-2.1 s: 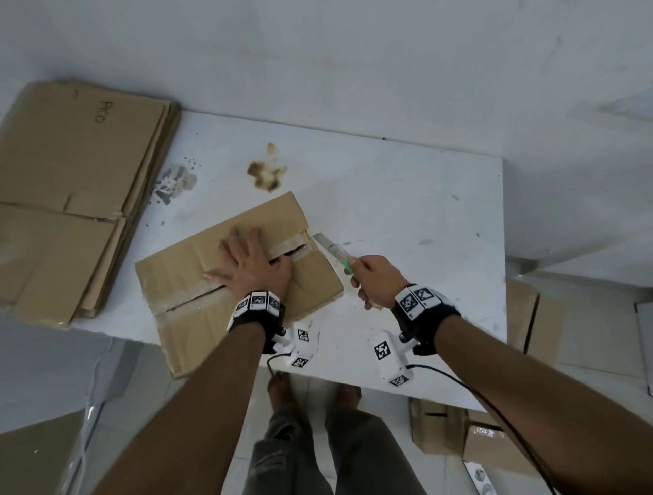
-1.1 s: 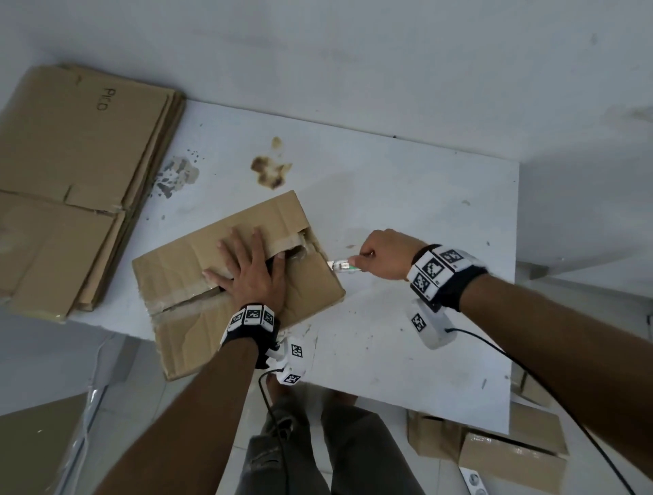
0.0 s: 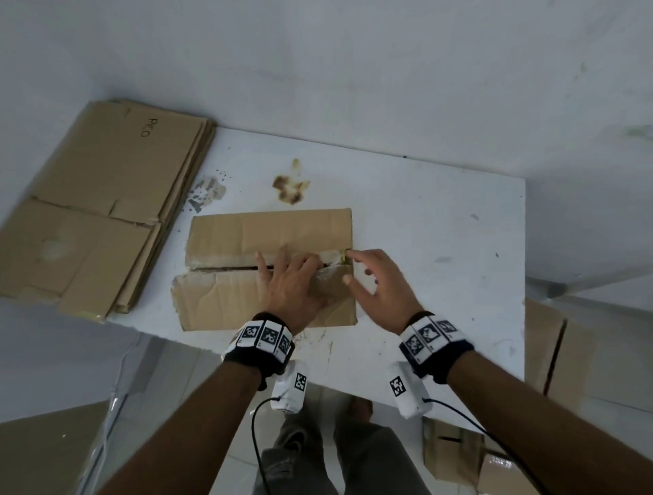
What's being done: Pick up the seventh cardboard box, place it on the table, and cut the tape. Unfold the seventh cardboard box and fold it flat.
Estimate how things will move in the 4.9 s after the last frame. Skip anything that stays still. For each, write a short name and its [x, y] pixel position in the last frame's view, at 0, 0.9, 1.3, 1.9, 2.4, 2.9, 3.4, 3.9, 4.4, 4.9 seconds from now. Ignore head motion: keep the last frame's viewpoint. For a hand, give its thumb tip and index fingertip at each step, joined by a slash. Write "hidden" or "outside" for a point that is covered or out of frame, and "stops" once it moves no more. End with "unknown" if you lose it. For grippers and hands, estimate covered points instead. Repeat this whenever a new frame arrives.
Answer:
cardboard box with yellow tea print: [267, 268] [276, 261] [276, 260] [274, 260] [278, 258] [277, 243] [283, 260] [312, 219] [285, 181] [230, 182]
green and yellow utility knife: [392, 279] [395, 293] [417, 264] [368, 240] [375, 246] [404, 256] [370, 286] stops
left hand: [334, 298]/[322, 267] [337, 290]/[335, 257] [337, 291]/[333, 259] [336, 296]/[325, 262] [340, 295]/[324, 263] [332, 280]/[317, 270] [282, 308]/[268, 296] [294, 219]/[295, 209] [242, 198]/[211, 233] [235, 236]/[204, 177]
right hand: [348, 275]/[348, 251] [401, 311]/[413, 298] [411, 281]/[423, 268] [364, 249]/[390, 246] [376, 254]/[397, 256] [411, 262]/[409, 266] [391, 313]/[401, 297] [316, 264]/[341, 255] [339, 195]/[370, 175] [236, 208]/[250, 193]

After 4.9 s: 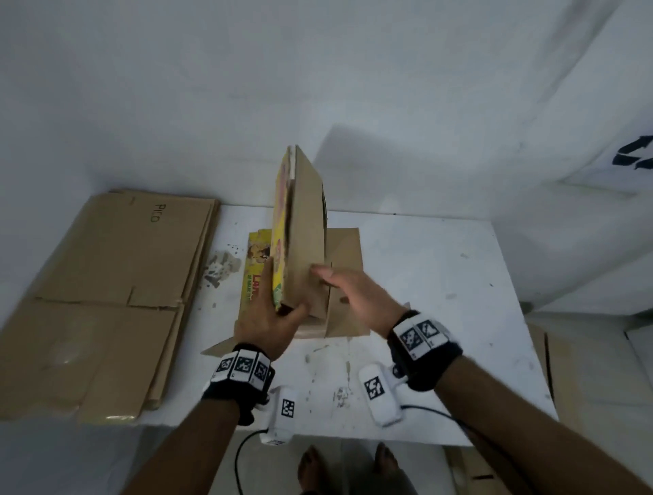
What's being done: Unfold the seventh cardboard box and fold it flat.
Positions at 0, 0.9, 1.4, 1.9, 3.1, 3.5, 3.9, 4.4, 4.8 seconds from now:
cardboard box with yellow tea print: [301, 255] [307, 230] [310, 232] [321, 246] [298, 254] [314, 288] [317, 303] [260, 281] [112, 287]
left hand: [311, 302]/[269, 254] [328, 230]/[320, 227] [315, 243]/[319, 234] [275, 256]/[260, 246] [308, 230]/[282, 243] [275, 304]/[254, 304] [279, 339]/[252, 338] [207, 298]/[186, 292] [52, 298]/[16, 274]
right hand: [320, 277]/[317, 262] [311, 303]/[346, 241] [342, 300]/[357, 230] [377, 299]/[386, 231] [311, 259]/[310, 235] [355, 281]/[364, 277] [354, 290]/[368, 277] [316, 282]/[318, 293] [178, 288]/[203, 284]

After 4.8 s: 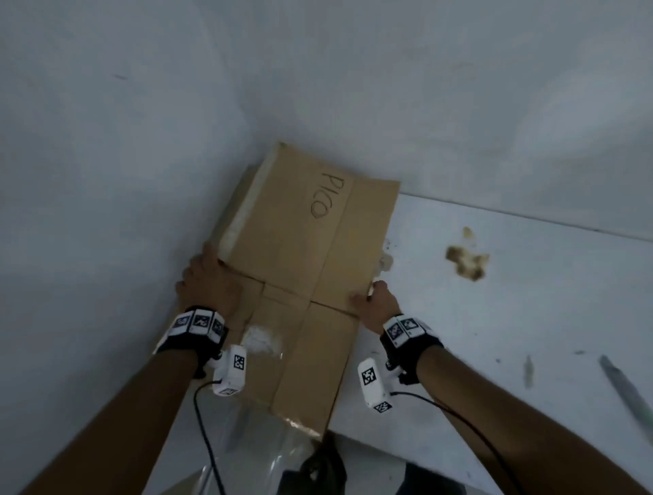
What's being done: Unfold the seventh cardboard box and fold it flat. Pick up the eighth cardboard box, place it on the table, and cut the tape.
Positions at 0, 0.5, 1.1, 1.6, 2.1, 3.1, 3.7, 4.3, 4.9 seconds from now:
cardboard box with yellow tea print: [301, 286] [283, 283] [273, 280] [268, 283] [303, 283] stops
left hand: [236, 279]/[207, 249] [289, 331]/[255, 289] [276, 359]/[254, 308] [275, 351]/[245, 303] outside outside outside outside [547, 395]/[469, 335]
right hand: [349, 290]/[367, 285] [271, 255]/[295, 217] [278, 360]/[313, 315] [303, 343]/[316, 309] outside outside outside outside outside

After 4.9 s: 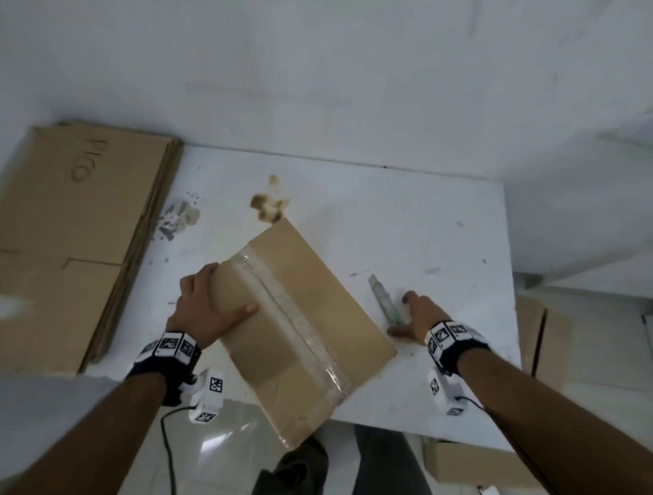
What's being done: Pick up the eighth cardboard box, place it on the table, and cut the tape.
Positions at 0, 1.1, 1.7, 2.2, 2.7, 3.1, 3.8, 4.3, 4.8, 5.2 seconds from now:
green and yellow utility knife: [388, 304] [317, 250] [313, 256] [357, 255] [402, 254] [437, 244] [462, 243] [467, 243] [479, 281] [466, 262]
brown cardboard box with handling symbols: [298, 327] [348, 266] [345, 268] [358, 268] [372, 265] [377, 264] [385, 264] [398, 262] [420, 261] [401, 261]
left hand: [259, 307]/[219, 268] [300, 279]/[266, 253] [289, 283]/[267, 251] [312, 282]/[291, 249] [367, 282]/[342, 249] [376, 279]/[342, 247] [392, 271]/[374, 247] [420, 261]/[397, 258] [414, 255]/[396, 260] [416, 258]/[393, 221]
right hand: [387, 328]/[405, 304] [318, 253]/[313, 248] [314, 257]/[311, 254] [361, 253]/[358, 252] [419, 249]/[408, 251] [453, 239]/[444, 241] [486, 235]/[480, 237] [488, 239]/[472, 238] [495, 281]/[487, 275] [479, 266]/[474, 264]

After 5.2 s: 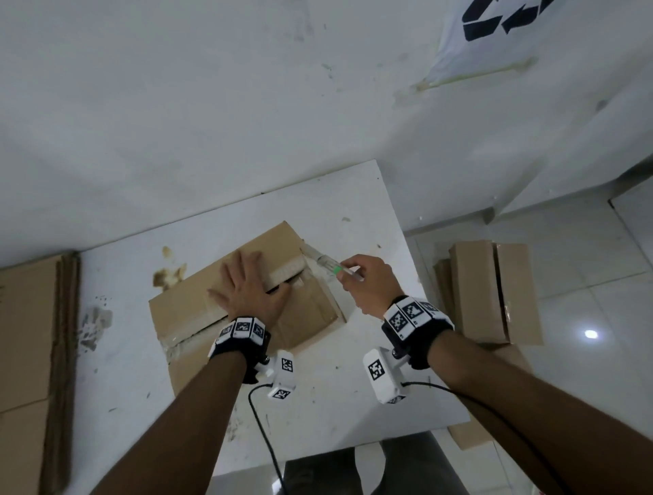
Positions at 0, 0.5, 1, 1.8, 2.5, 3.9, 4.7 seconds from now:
green and yellow utility knife: [337, 267] [338, 261] [261, 249] [320, 305] [216, 273] [225, 194] [270, 297]
brown cardboard box with handling symbols: [245, 309] [242, 313] [218, 306] [227, 333] [221, 341] [245, 341] [184, 362]
left hand: [288, 284]/[260, 256] [277, 281]/[261, 261] [191, 294]/[184, 270] [261, 311]/[256, 287] [206, 389]/[167, 409] [235, 350]/[174, 318] [188, 347]/[172, 330]
right hand: [339, 271]/[340, 268] [342, 262]/[341, 261] [270, 248]/[269, 254] [319, 307]/[317, 303] [227, 274]/[238, 268] [231, 196]/[241, 187] [267, 288]/[273, 299]

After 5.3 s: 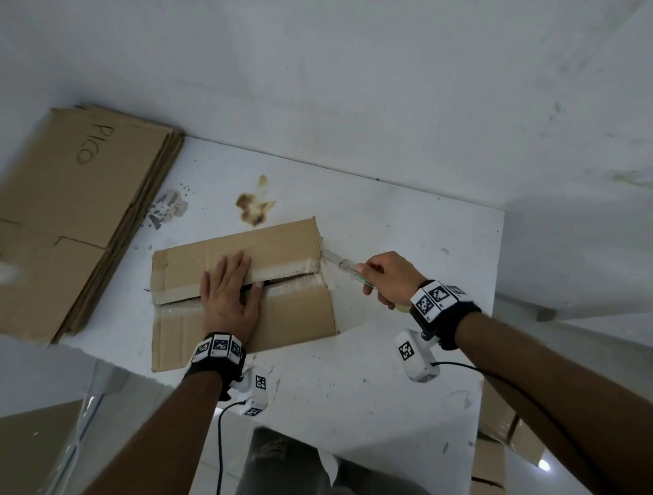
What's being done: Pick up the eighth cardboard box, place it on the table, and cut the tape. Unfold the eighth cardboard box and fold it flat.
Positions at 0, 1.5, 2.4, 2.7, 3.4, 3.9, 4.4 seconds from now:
green and yellow utility knife: [357, 272] [374, 292] [364, 287] [373, 284] hidden hidden [240, 373]
brown cardboard box with handling symbols: [243, 293] [240, 299] [241, 303] [239, 323] [236, 282] [206, 255] [83, 276]
left hand: [258, 282]/[247, 259] [309, 285]/[288, 290] [298, 288]/[283, 302] [249, 381]/[242, 375] [233, 276]/[212, 272] [165, 276]/[174, 284] [105, 369]/[77, 278]
right hand: [360, 265]/[364, 283] [375, 300]/[383, 297] [362, 288]/[366, 285] [381, 315]/[370, 277] [328, 273]/[325, 269] [259, 234]/[300, 219] [73, 303]/[118, 261]

